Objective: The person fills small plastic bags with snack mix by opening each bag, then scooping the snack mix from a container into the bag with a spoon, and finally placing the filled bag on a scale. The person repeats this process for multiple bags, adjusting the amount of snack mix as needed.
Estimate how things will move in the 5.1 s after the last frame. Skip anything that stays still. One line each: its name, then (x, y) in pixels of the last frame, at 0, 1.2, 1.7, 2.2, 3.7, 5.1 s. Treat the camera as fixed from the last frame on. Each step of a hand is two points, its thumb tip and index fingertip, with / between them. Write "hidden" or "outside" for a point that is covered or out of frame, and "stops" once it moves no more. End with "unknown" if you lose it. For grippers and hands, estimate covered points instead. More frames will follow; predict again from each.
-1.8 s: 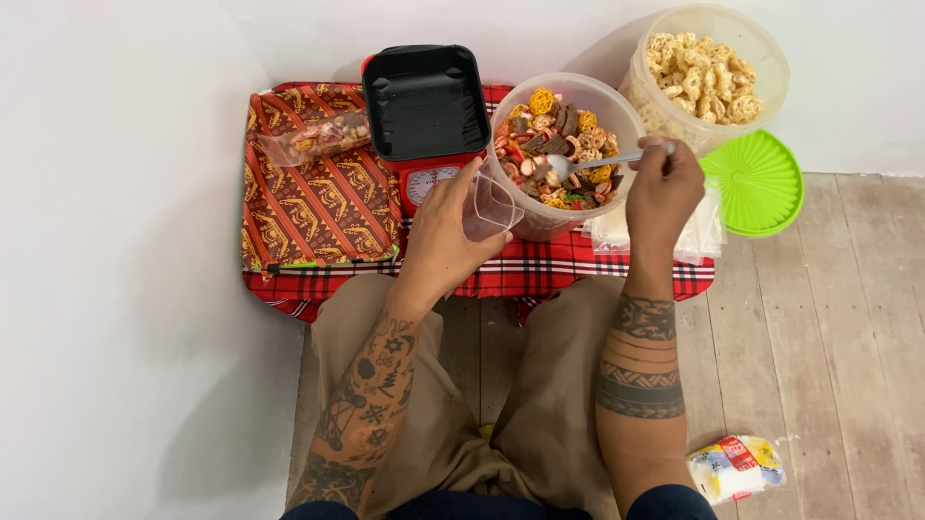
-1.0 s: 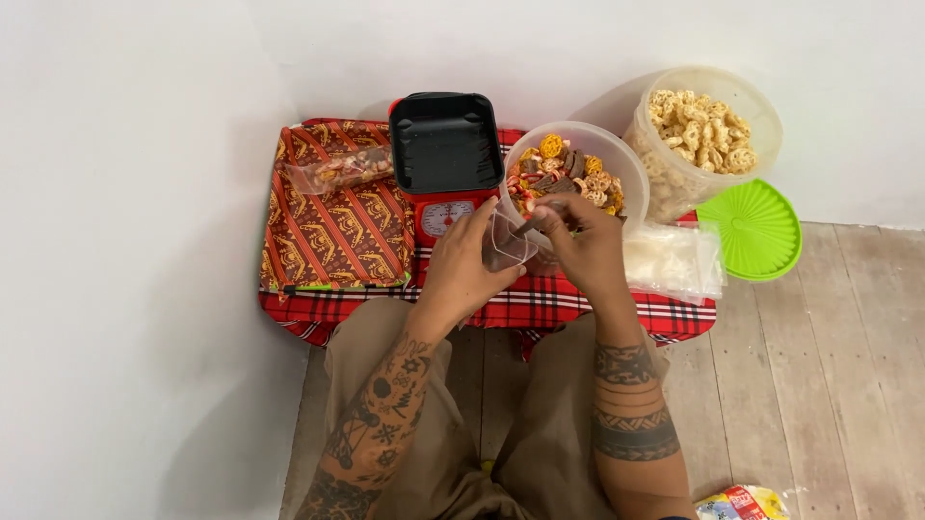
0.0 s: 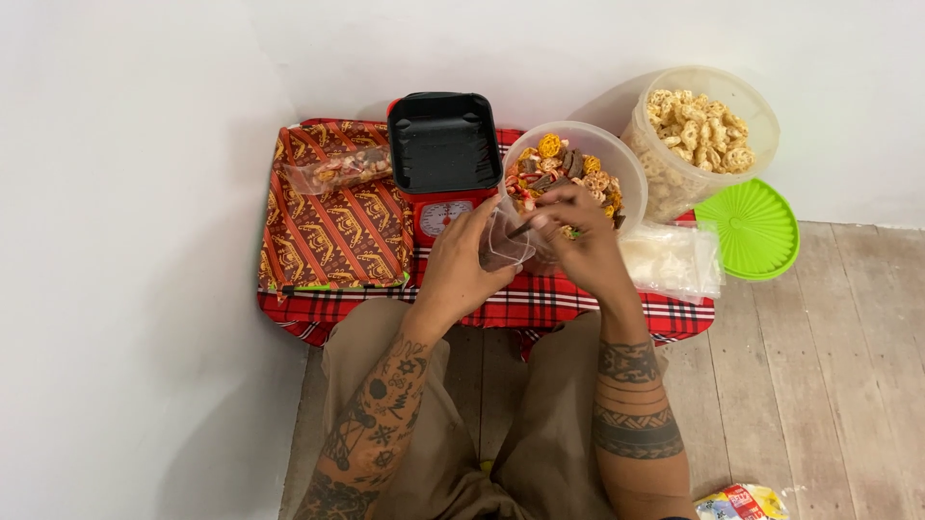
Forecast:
metal spoon: (520, 230) (621, 207) (600, 210) stops
clear plastic zip pouch: (503, 244) (500, 244) (498, 244) (476, 232) (493, 84) (431, 118)
left hand: (514, 271)/(497, 200) (518, 274)/(492, 198) (524, 267)/(493, 192) (507, 230)/(446, 169) (436, 124)/(435, 108) (454, 249)/(477, 140)
right hand: (533, 219)/(524, 216) (697, 192)/(692, 186) (737, 193)/(709, 191) (525, 214)/(518, 206) (521, 125)/(519, 110) (509, 218)/(492, 124)

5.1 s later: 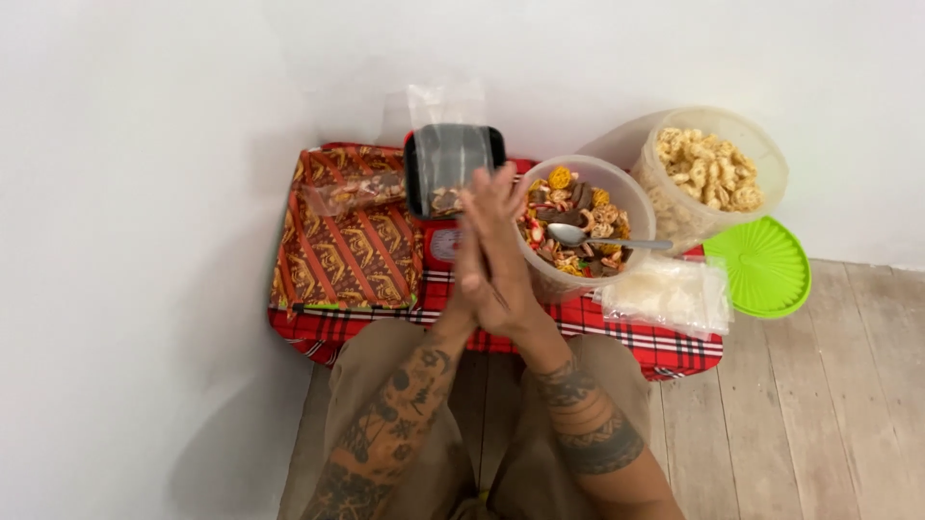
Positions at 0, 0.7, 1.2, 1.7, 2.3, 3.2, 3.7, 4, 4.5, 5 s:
clear plastic zip pouch: (449, 147) (449, 147) (449, 147) (449, 147) (449, 147) (452, 147) (456, 144) (461, 132) (485, 175) (412, 224)
left hand: (461, 271)/(487, 167) (497, 229)/(488, 171) (495, 226)/(488, 172) (497, 226)/(492, 174) (499, 226)/(495, 176) (434, 164)/(417, 156) (438, 159)/(427, 160) (434, 167)/(429, 157) (467, 204)/(423, 160) (512, 229)/(374, 180)
right hand: (515, 243)/(502, 153) (493, 238)/(484, 165) (495, 239)/(482, 167) (495, 235)/(481, 168) (496, 232)/(483, 168) (479, 189)/(495, 165) (479, 189)/(491, 169) (488, 186)/(501, 162) (525, 176)/(517, 182) (496, 241)/(468, 226)

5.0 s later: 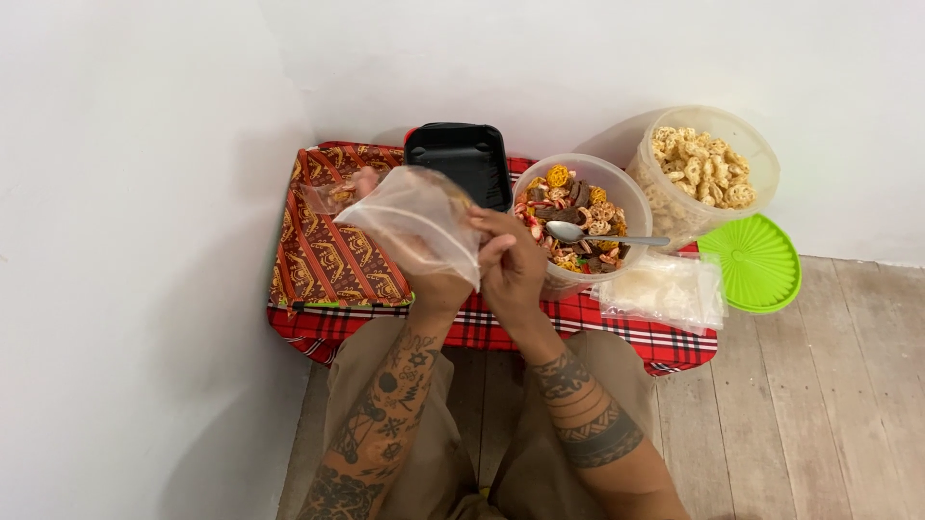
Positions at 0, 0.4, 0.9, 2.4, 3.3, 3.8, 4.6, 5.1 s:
metal spoon: (607, 238) (607, 238) (607, 238) (605, 237) (599, 224) (600, 227) (589, 232) (624, 218)
clear plastic zip pouch: (416, 221) (379, 239) (419, 209) (478, 214) (482, 215) (480, 216) (490, 225) (512, 265)
left hand: (513, 227)/(378, 178) (453, 217)/(329, 205) (450, 245)/(383, 160) (506, 243)/(463, 165) (508, 242)/(469, 170) (510, 242)/(471, 171) (520, 250)/(479, 174) (535, 290)/(512, 218)
right hand: (498, 239)/(470, 225) (467, 240)/(460, 223) (638, 190)/(632, 175) (637, 239)/(655, 229) (625, 222)/(628, 201) (632, 220)/(622, 218) (606, 228)/(596, 224) (667, 218)/(657, 214)

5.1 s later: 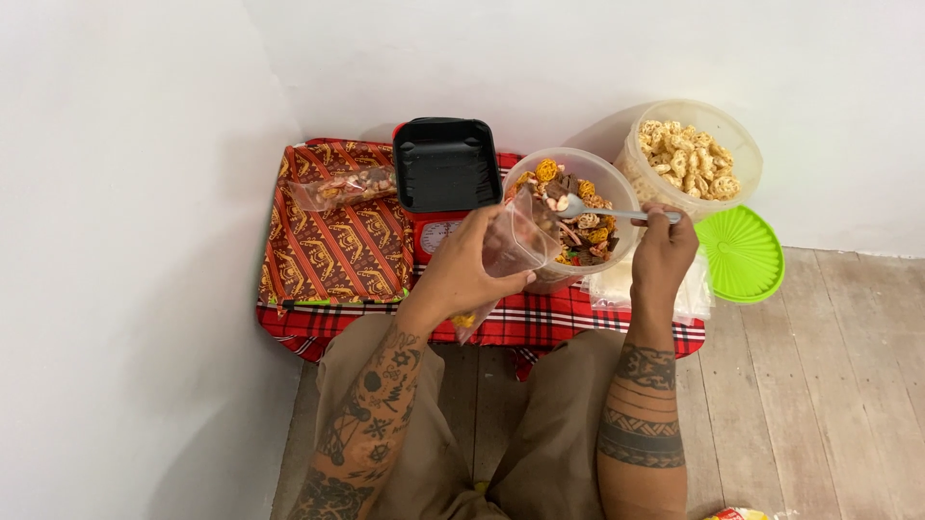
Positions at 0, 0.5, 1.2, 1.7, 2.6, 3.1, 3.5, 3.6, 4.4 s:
metal spoon: (614, 212) (593, 224) (523, 242) (520, 244) (523, 242) (525, 244) (519, 244) (534, 237) (618, 203)
clear plastic zip pouch: (504, 260) (499, 261) (495, 253) (502, 252) (502, 261) (499, 258) (502, 257) (502, 257) (477, 220)
left hand: (527, 285)/(503, 214) (511, 279)/(486, 223) (499, 278)/(490, 212) (501, 281)/(498, 211) (523, 293)/(501, 212) (513, 287)/(493, 211) (503, 287)/(495, 212) (500, 289)/(495, 214) (489, 247)/(451, 174)
right hand: (655, 212)/(646, 208) (639, 213)/(627, 209) (536, 238)/(522, 234) (534, 238)/(527, 230) (540, 232)/(530, 225) (539, 236)/(535, 224) (524, 249)/(523, 236) (518, 258)/(516, 245) (675, 203)/(681, 195)

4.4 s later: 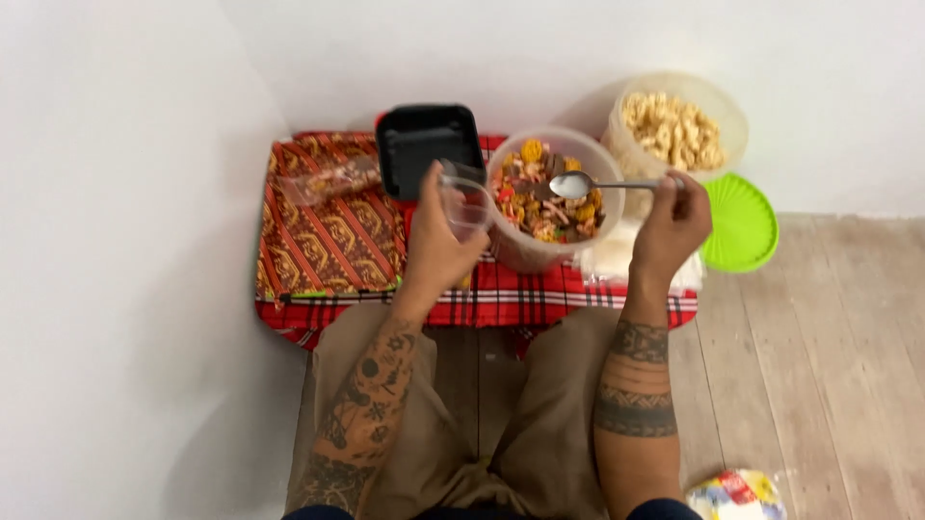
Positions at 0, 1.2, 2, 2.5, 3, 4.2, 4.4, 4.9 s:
metal spoon: (607, 185) (563, 197) (594, 186) (540, 213) (507, 221) (542, 200) (595, 184) (591, 217)
clear plastic zip pouch: (465, 211) (458, 219) (486, 244) (490, 244) (492, 239) (485, 235) stops
left hand: (479, 238)/(437, 167) (496, 218)/(435, 162) (501, 267)/(474, 198) (505, 270)/(479, 202) (500, 267)/(483, 195) (493, 260)/(473, 196) (496, 263)/(471, 197) (505, 251)/(466, 185)
right hand: (664, 182)/(670, 173) (592, 200)/(585, 191) (636, 190)/(632, 177) (573, 205)/(565, 188) (518, 223)/(508, 212) (607, 189)/(602, 181) (675, 183)/(675, 171) (657, 198)/(664, 197)

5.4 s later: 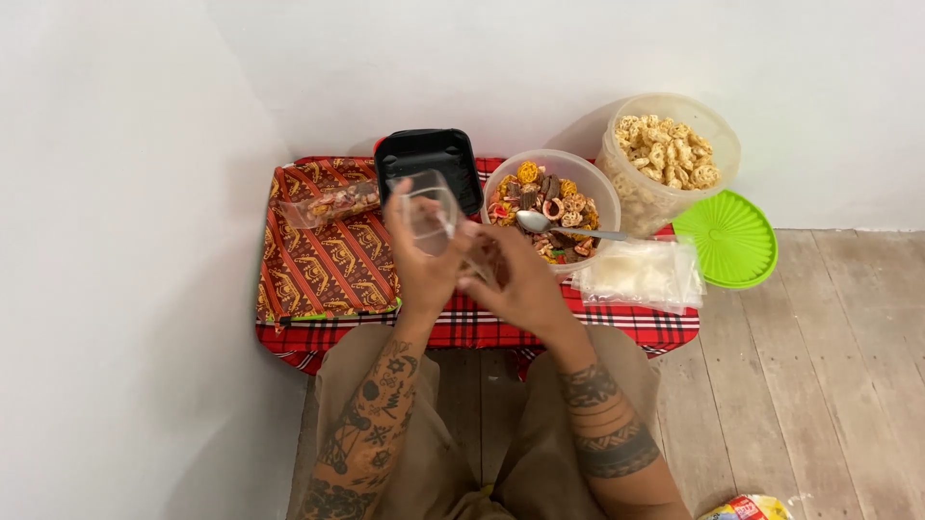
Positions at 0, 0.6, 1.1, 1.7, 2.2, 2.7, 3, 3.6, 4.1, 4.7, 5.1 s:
clear plastic zip pouch: (441, 224) (461, 196) (492, 173) (455, 153) (432, 143) (434, 153) stops
left hand: (477, 219)/(411, 177) (449, 218)/(416, 179) (451, 226)/(456, 214) (413, 201)/(410, 187) (437, 209)/(393, 183) (417, 204)/(417, 196) stops
right hand: (455, 286)/(474, 230) (489, 241)/(488, 230) (511, 227)/(507, 215) (491, 193)/(489, 187) (469, 192)/(473, 170) (543, 181)/(534, 172) (584, 183)/(571, 175) (581, 183)/(566, 179) (578, 183)/(564, 178) (576, 184)/(562, 179) (555, 184)/(541, 179)

